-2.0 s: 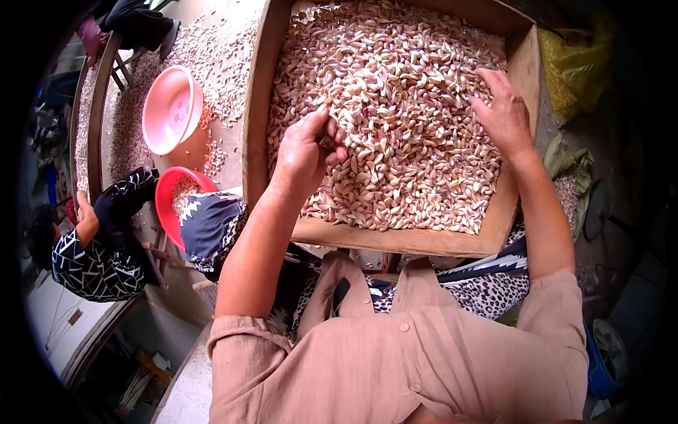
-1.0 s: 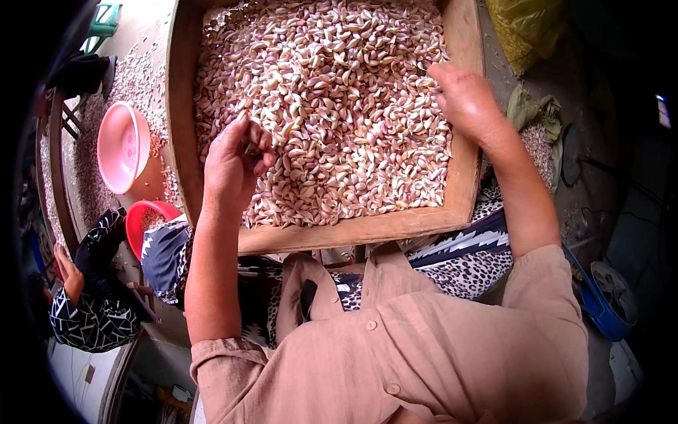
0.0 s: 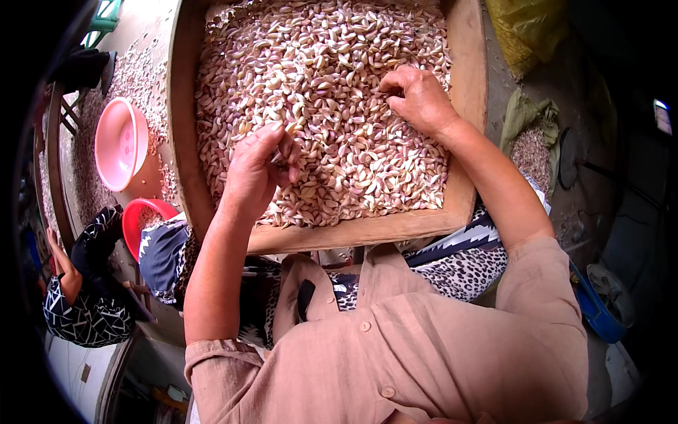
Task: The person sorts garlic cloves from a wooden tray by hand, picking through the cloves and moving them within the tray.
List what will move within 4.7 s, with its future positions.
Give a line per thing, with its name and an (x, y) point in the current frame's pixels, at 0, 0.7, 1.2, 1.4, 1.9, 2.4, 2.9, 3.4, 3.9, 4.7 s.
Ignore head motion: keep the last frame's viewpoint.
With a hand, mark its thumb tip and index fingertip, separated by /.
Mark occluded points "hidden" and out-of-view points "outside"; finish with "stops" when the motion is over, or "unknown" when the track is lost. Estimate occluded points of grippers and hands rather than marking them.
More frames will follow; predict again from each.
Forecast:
handful of garlic scraps: (280, 160) (304, 178) (299, 173) (294, 174) (293, 169) (288, 164) (292, 164) (320, 196) hidden hidden
pale garlic clove: hidden hidden hidden hidden hidden hidden hidden (383, 153) (339, 165) (340, 165)
left hand: (277, 125)/(283, 149) (302, 139)/(324, 163) (306, 139)/(311, 162) (301, 143)/(306, 165) (297, 138)/(306, 158) (289, 133)/(300, 149) (295, 134)/(305, 153) (336, 165)/(346, 176) (347, 171)/(347, 181) (344, 172)/(345, 187)
right hand: (397, 96)/(388, 87) (395, 105)/(387, 98) (426, 127)/(418, 121) (441, 140)/(434, 140) (451, 94)/(431, 78) (440, 123)/(431, 119) (421, 142)/(417, 138) (388, 154)/(386, 150) (345, 159)/(344, 154) (348, 161)/(346, 156)

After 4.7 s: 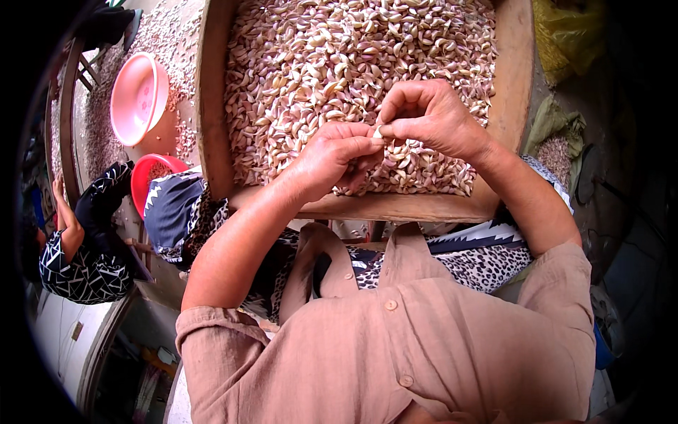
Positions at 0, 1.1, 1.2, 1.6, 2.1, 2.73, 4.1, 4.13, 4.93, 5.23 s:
handful of garlic scraps: hidden hidden hidden hidden hidden (345, 145) (320, 128) (321, 130) (316, 121) (317, 120)
left hand: (381, 142)/(379, 157) (372, 120)/(383, 134) (371, 120)/(379, 131) (374, 126)/(375, 133) (377, 129)/(377, 133) (355, 105)/(363, 124) (326, 89)/(327, 113) (327, 91)/(329, 114) (321, 84)/(322, 111) (322, 85)/(324, 111)
right hand: (388, 130)/(386, 125) (395, 128)/(385, 121) (395, 132)/(384, 123) (397, 130)/(387, 125) (393, 126)/(385, 116) (400, 91)/(391, 78) (445, 187)/(428, 190) (443, 186)/(424, 188) (478, 85)/(473, 76) (468, 103)/(463, 96)

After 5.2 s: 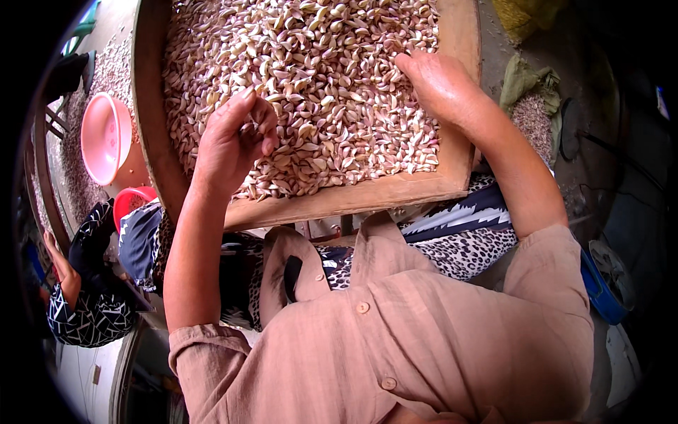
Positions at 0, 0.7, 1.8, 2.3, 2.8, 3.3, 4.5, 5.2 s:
handful of garlic scraps: (250, 128) (258, 134) (281, 150) (284, 149) (300, 165) hidden (264, 142) (262, 142)
left hand: (248, 91)/(256, 117) (261, 95)/(266, 122) (286, 108)/(302, 141) (292, 109)/(302, 142) (310, 130)/(324, 157) (318, 123)/(321, 150) (270, 106)/(279, 126) (267, 101)/(276, 129)
right hand: (419, 74)/(412, 68) (380, 110)/(370, 110) (384, 89)/(375, 84) (388, 109)/(386, 106) (346, 124)/(338, 114) (392, 61)/(380, 51) (386, 150)/(364, 126) (432, 56)/(419, 44)

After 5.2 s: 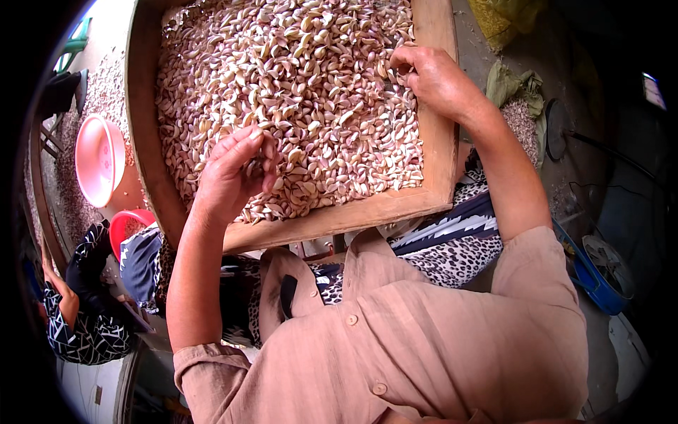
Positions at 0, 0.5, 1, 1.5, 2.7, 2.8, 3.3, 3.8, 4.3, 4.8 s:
handful of garlic scraps: (254, 167) (254, 167) (261, 170) (284, 184) (304, 184) (300, 184) (255, 160) (248, 157) (252, 158) (253, 160)
left hand: (257, 128)/(266, 155) (257, 130)/(266, 154) (267, 133)/(273, 157) (295, 150)/(301, 171) (309, 150)/(328, 158) (305, 152)/(324, 158) (254, 124)/(267, 137) (244, 124)/(258, 135) (247, 121)/(260, 138) (251, 122)/(262, 141)
right hand: (411, 75)/(398, 64) (414, 103)/(413, 106) (414, 117)/(410, 116) (405, 115)/(400, 111) (329, 162)/(319, 162) (325, 159)/(313, 153) (406, 175)/(406, 174) (416, 119)/(391, 109) (383, 145)/(366, 137) (378, 147)/(363, 140)

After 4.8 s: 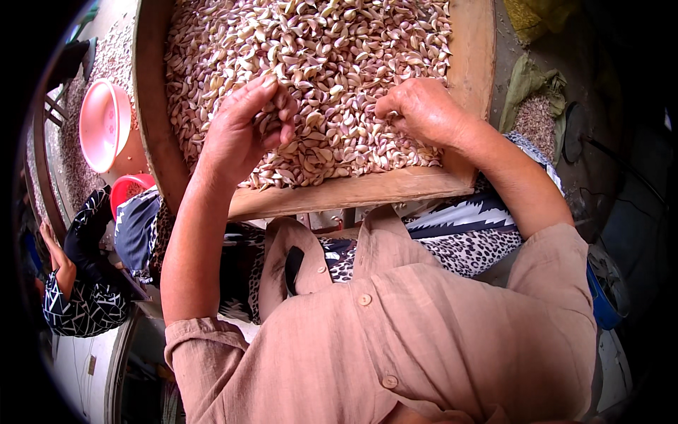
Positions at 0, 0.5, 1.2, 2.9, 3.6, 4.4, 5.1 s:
handful of garlic scraps: (268, 120) (269, 120) (270, 123) (270, 123) (268, 127) (249, 115) (218, 106)
left hand: (269, 78)/(279, 101) (272, 80)/(280, 103) (275, 80)/(281, 104) (273, 81)/(280, 106) (269, 80)/(271, 114) (243, 65)/(251, 100) (202, 59)/(213, 90)
right hand: (401, 121)/(385, 112) (402, 116)/(396, 107) (392, 94)/(396, 92) (430, 128)/(421, 126) (436, 131)/(431, 127) (403, 124)/(399, 123) (328, 175)/(320, 168)

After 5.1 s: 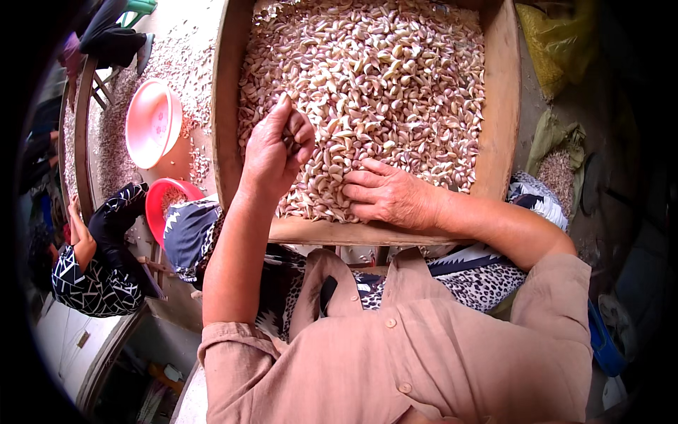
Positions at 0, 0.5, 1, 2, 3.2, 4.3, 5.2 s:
handful of garlic scraps: (290, 141) (290, 137) (289, 137) hidden (208, 261) hidden hidden
left hand: (280, 96)/(288, 126) (280, 94)/(286, 124) (280, 95)/(286, 122) (337, 91)/(333, 85) (195, 263)/(198, 255) (378, 172)/(380, 151) (411, 133)/(405, 125)
right hand: (371, 215)/(365, 208) (405, 100)/(403, 99) (422, 80)/(425, 72) (420, 92)/(421, 86) (425, 107)/(422, 103) (464, 60)/(459, 49) (464, 59)/(462, 55)

